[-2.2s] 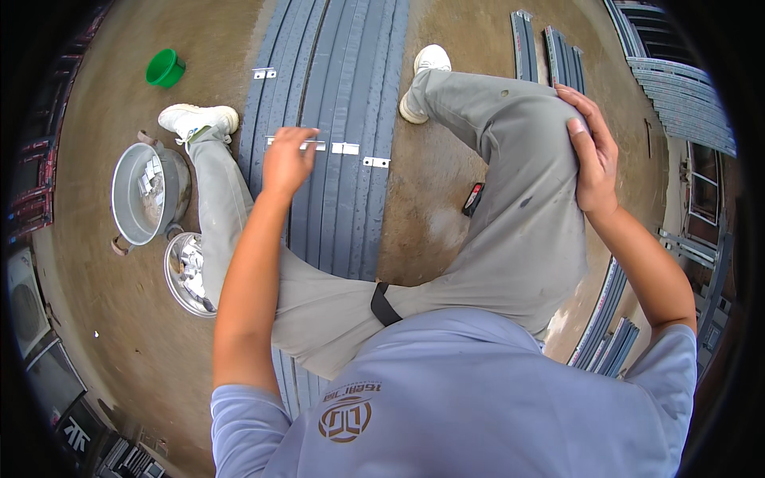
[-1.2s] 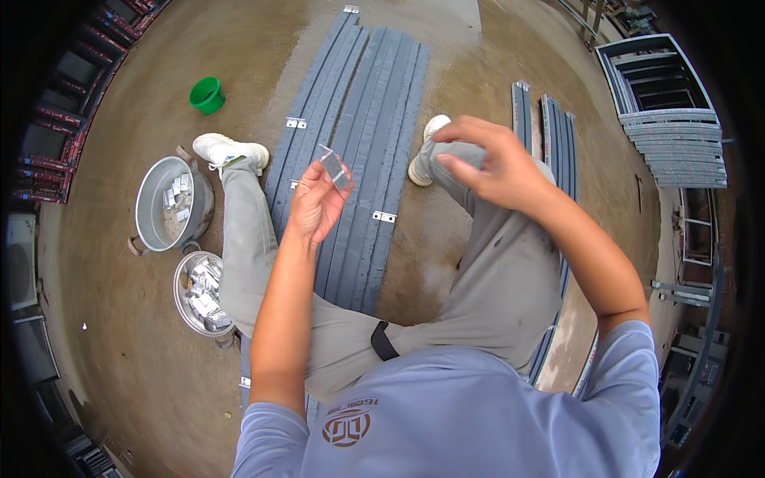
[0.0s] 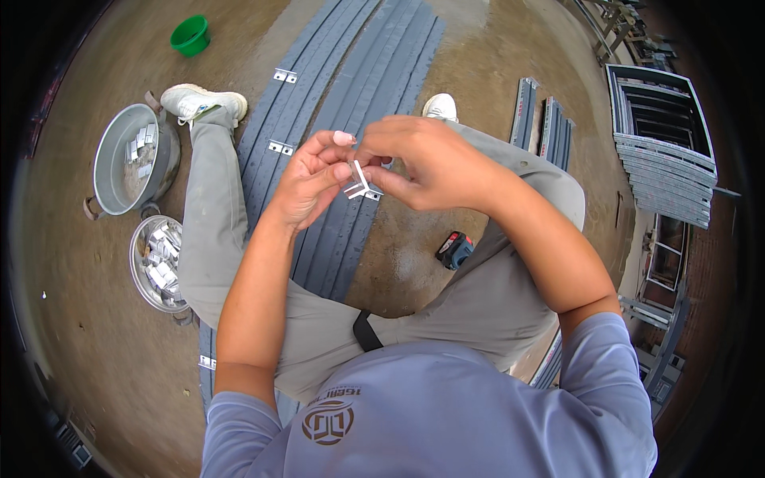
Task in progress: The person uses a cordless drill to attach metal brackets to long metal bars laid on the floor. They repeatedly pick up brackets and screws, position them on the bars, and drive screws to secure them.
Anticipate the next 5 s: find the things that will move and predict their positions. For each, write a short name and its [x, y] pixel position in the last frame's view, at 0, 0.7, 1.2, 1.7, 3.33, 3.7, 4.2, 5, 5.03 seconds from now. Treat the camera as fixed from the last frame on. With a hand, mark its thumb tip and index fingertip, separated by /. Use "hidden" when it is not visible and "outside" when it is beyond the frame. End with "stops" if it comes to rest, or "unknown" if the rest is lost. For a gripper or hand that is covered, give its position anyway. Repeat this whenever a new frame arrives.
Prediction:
silver metal bracket: [357, 180] [354, 164] [354, 167] [342, 141] [347, 175] stops
left hand: [343, 167]/[350, 136] [351, 178]/[350, 179] [330, 159]/[343, 162] [322, 145]/[329, 148] [266, 117]/[265, 114] [268, 120]/[267, 115] [281, 151]/[279, 137] [203, 302]/[193, 298] [204, 305]/[195, 301]
right hand: [374, 172]/[371, 170] [372, 180]/[376, 172] [419, 159]/[421, 158] [421, 179]/[420, 177] [363, 183]/[367, 180] [358, 180]/[366, 175] [364, 144]/[371, 133] [573, 210]/[575, 177] [573, 209]/[575, 175]

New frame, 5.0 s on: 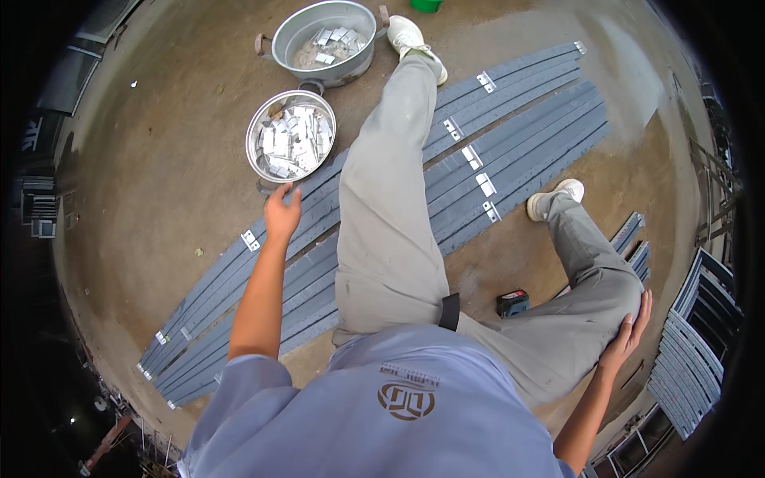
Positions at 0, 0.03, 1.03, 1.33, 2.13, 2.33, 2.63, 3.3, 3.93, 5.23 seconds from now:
green plastic cup of screws: [426, 5] [426, 5] [426, 5] outside [486, 17] outside [223, 160] [265, 233] [272, 227] [272, 231]
left hand: [300, 189]/[292, 181] [299, 193]/[291, 184] [430, 28]/[428, 13] [416, 14]/[411, 4] [457, 18]/[450, 10] [375, 16]/[360, 9] [231, 193]/[214, 193] [286, 250]/[275, 258] [287, 219]/[279, 218] [266, 215]/[263, 210]
right hand: [630, 315]/[643, 293] [631, 314]/[644, 292] [640, 272]/[634, 253] [639, 248]/[630, 232] [639, 286]/[634, 261] [641, 281]/[636, 257] [646, 265]/[638, 243] [648, 266]/[640, 247] [637, 263]/[635, 248] [630, 264]/[630, 249]

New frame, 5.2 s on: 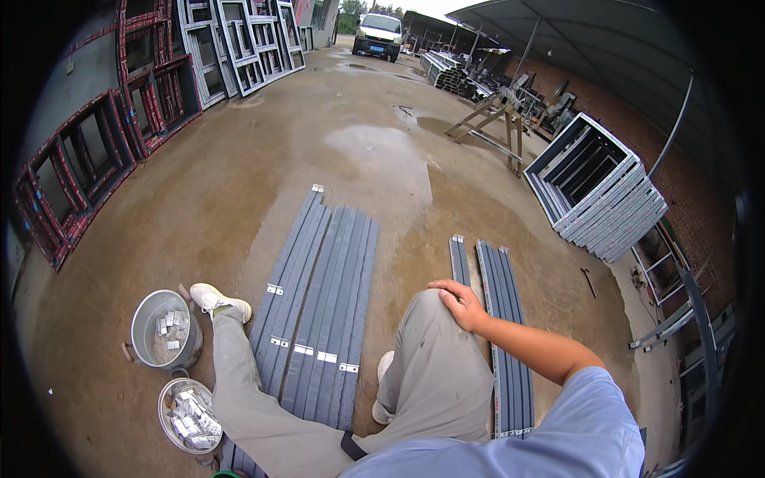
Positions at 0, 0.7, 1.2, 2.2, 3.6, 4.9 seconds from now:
blue cordless drill: hidden hidden hidden hidden [504, 191] [416, 257]
left hand: outside [209, 477]/[206, 476] [208, 402]/[198, 393] [228, 396]/[222, 394] [243, 419]/[242, 415] [238, 413]/[234, 408]
right hand: [441, 294]/[432, 287] [433, 294]/[423, 288] [439, 288]/[426, 288] [461, 371]/[464, 369] [500, 187]/[498, 182] [434, 232]/[420, 225]

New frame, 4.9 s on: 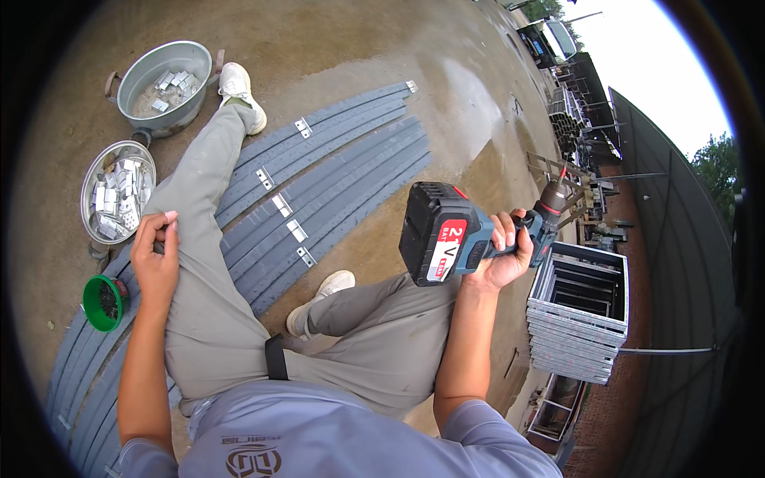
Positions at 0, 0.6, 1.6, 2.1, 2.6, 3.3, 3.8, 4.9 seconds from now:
blue cordless drill: [493, 233] [470, 226] [376, 241] [348, 254] [351, 256] [349, 258] [390, 230] [454, 235]
small black screw: hidden hidden [223, 188] [256, 202] [259, 208] [265, 213] [306, 175] [431, 171]
left hand: [171, 226]/[171, 217] [170, 226]/[171, 217] [214, 187]/[212, 166] [245, 198]/[247, 178] [249, 202]/[251, 183] [254, 207]/[257, 191] [285, 181]/[291, 168] [294, 249]/[282, 223]
right hand: [528, 232]/[524, 214] [493, 209]/[488, 189] [363, 265]/[367, 249] [345, 279]/[347, 253] [347, 278]/[353, 258] [348, 282]/[352, 260] [372, 255]/[376, 233] [445, 242]/[439, 234]

